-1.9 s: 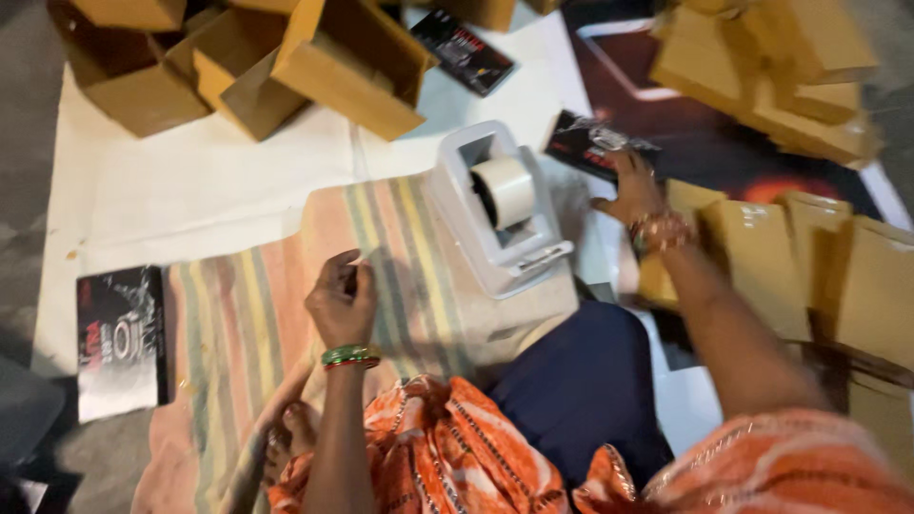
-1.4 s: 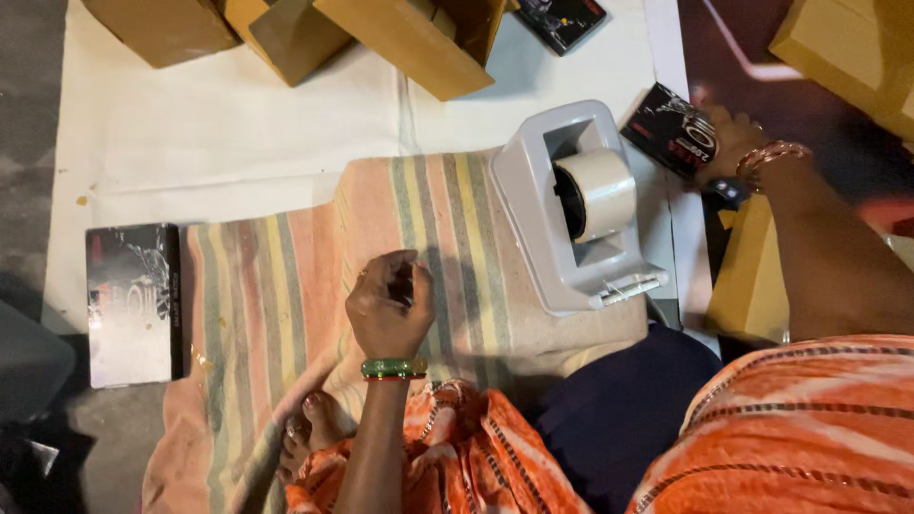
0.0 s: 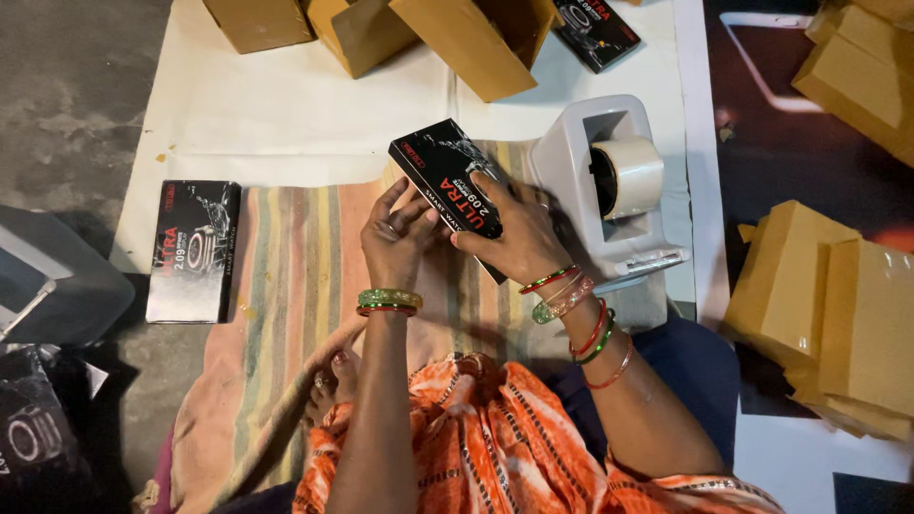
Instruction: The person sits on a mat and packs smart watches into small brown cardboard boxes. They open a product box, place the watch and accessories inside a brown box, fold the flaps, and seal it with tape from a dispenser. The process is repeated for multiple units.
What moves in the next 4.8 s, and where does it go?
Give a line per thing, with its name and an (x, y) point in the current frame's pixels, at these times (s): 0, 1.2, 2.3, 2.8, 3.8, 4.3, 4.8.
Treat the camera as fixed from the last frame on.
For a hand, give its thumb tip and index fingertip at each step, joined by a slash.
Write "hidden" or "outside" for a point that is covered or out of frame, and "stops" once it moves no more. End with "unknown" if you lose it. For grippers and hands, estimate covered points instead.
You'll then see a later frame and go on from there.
black ULTRA watch box sleeve: (460, 193) (463, 189) (487, 227) stops
white plastic watch tray: hidden (352, 199) (469, 196) (483, 178) (562, 113) (426, 174) (567, 103)
white paper leaflet: hidden (342, 165) (471, 162) (455, 143) (474, 222) stops
smart watch body: hidden (415, 225) (465, 271) (458, 258) (480, 171) (491, 194) (500, 214)
black watch strap with holes: hidden hidden hidden hidden (589, 131) (498, 183) (435, 220)
black watch strap with buckle: hidden hidden hidden (491, 167) (571, 134) (484, 182) (422, 216)
white charging cable: hidden (361, 225) hidden hidden (522, 113) (477, 160) (445, 194)
left hand: (431, 215)/(406, 181) (302, 195)/(296, 189) (474, 204)/(442, 182) (447, 184)/(428, 160) (409, 166)/(382, 128) (419, 193)/(423, 147) (376, 193)/(430, 156)
right hand: (457, 243)/(479, 172) (464, 237)/(497, 159) (511, 161)/(489, 182) (515, 154)/(492, 170) (604, 129)/(593, 126) (434, 229)/(452, 169) (576, 140)/(578, 164)

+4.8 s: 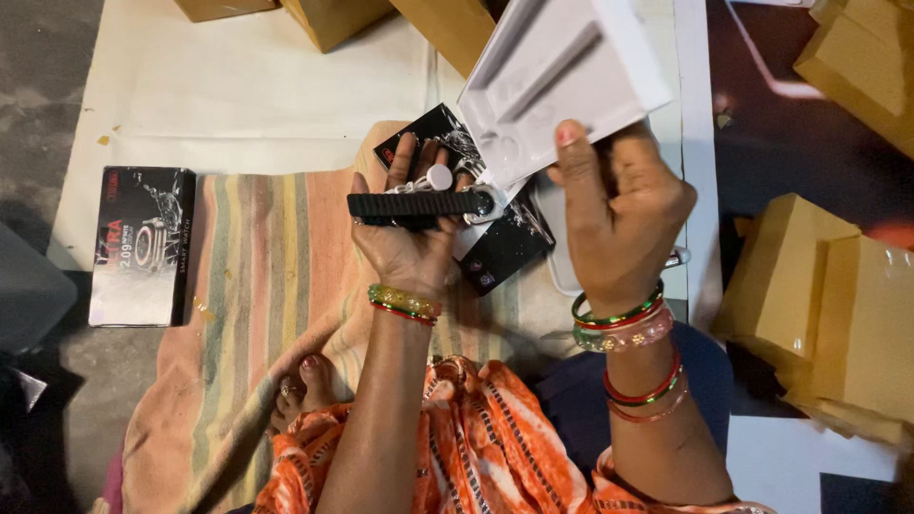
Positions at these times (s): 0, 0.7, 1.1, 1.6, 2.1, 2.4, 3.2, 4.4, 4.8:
white plastic watch tray: (557, 83) (466, 104) (429, 148) stops
smart watch body: (483, 204) (471, 203) (471, 215) (479, 228) (411, 201) (418, 197) (382, 203) hidden (383, 202)
black watch strap with holes: (414, 208) (362, 231) (369, 281) hidden hidden hidden hidden (336, 190) (479, 78)
black watch strap with buckle: (400, 204) (340, 215) (352, 203) (373, 218) (389, 226) (363, 216) hidden (323, 210) (289, 219)
white charging cable: (424, 181) (380, 240) hidden hidden hidden hidden hidden (372, 190) (327, 200)
left hand: (348, 179)/(408, 140) (295, 176)/(356, 192) (345, 173)/(352, 204) (367, 196)/(373, 202) (381, 203)/(386, 217) (350, 195)/(358, 203) (363, 210)/(360, 198) (270, 180)/(339, 155) (227, 205)/(292, 164)
right hand: (567, 125)/(568, 151) (512, 136)/(511, 122) (466, 181)/(476, 174) (471, 245)/(485, 219) (426, 212)/(409, 183) (430, 200)/(427, 172) (392, 196)/(367, 177) (411, 220)/(404, 204) (549, 109)/(552, 103)

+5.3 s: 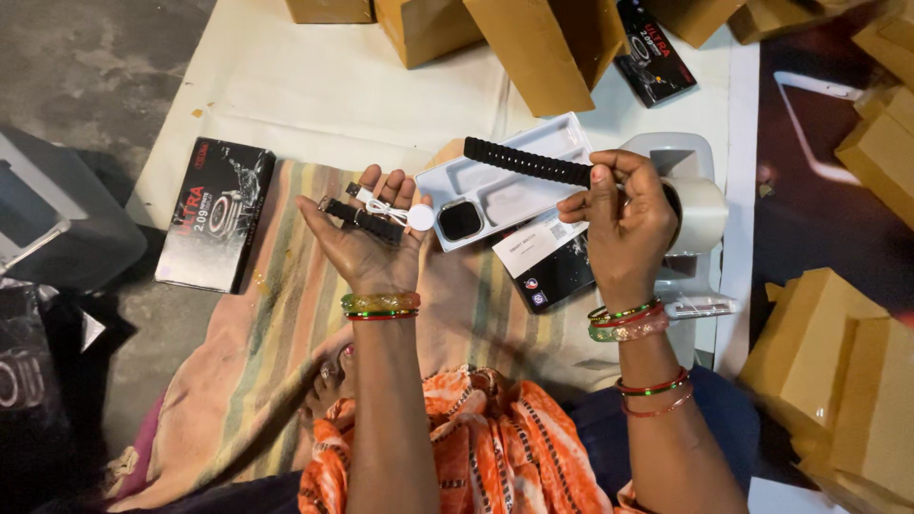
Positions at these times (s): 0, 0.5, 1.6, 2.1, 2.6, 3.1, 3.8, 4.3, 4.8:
white plastic watch tray: (507, 180) (507, 180) (507, 180) (507, 180) (493, 185) (500, 181) (500, 181) (498, 187) (473, 188)
smart watch body: (458, 220) (458, 220) (458, 220) (458, 220) (458, 227) (457, 226) (456, 226) (452, 224) (419, 222)
black watch strap with holes: (531, 163) (555, 160) (506, 157) (506, 157) hidden hidden hidden hidden hidden
black watch strap with buckle: (363, 220) (368, 222) (437, 212) (499, 176) (493, 166) (499, 161) (499, 161) (497, 164) (473, 166)
white charging cable: (397, 211) (396, 219) (452, 187) (420, 220) (395, 206) (436, 225) (516, 194) (514, 193) (486, 195)
left hand: (290, 200)/(373, 173) (317, 182)/(380, 176) (405, 167)/(464, 153) (406, 156)/(451, 171) (424, 198)/(397, 193) (394, 170)/(441, 153) (393, 182)/(379, 173) (418, 205)/(398, 184) (385, 200)/(369, 173)
right hand: (596, 172)/(594, 164) (586, 162)/(600, 150) (475, 221)/(486, 192) (522, 191)/(538, 167) (528, 173)/(543, 143) (490, 203)/(490, 187) (559, 199)/(545, 180) (559, 199)/(550, 185) (507, 263)/(530, 240)

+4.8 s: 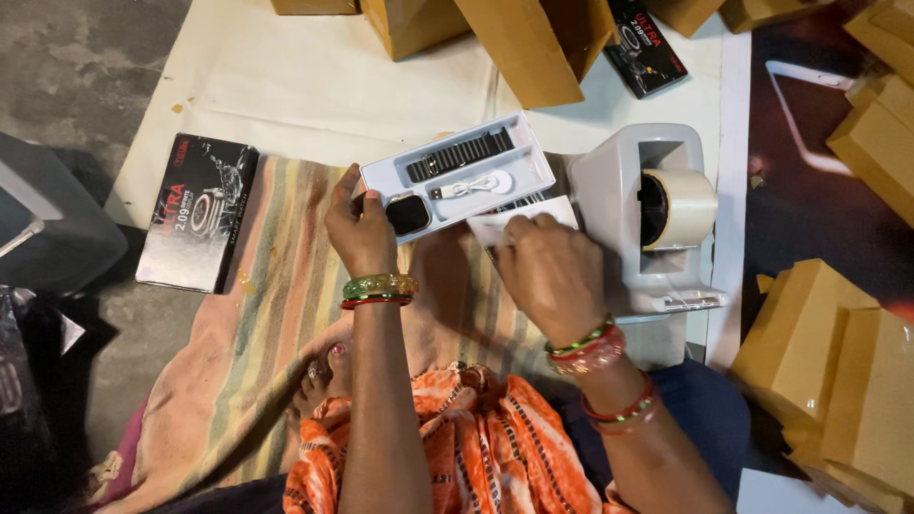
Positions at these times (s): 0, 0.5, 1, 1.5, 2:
black ULTRA watch box sleeve: (517, 226) (517, 226) (518, 228) (529, 214) (547, 226)
white plastic watch tray: (457, 177) (478, 198) (456, 182) (385, 158) (385, 170)
white paper leaflet: (520, 220) (503, 176) (452, 181) (379, 163) (367, 177)
smart watch body: (407, 214) (430, 226) (400, 222) (332, 221) (330, 228)
black watch strap with buckle: (458, 156) (459, 177) (431, 167) (355, 152) (356, 157)
white charging cable: (476, 186) (483, 187) (492, 188) (424, 159) (415, 183)
left hand: (372, 192)/(355, 165) (393, 194)/(389, 170) (362, 189)/(355, 169) (282, 196)/(270, 176) (276, 203)/(276, 181)
right hand: (496, 254)/(519, 231) (533, 179)/(562, 159) (501, 282)/(548, 223) (512, 277)/(567, 197) (531, 282)/(583, 203)

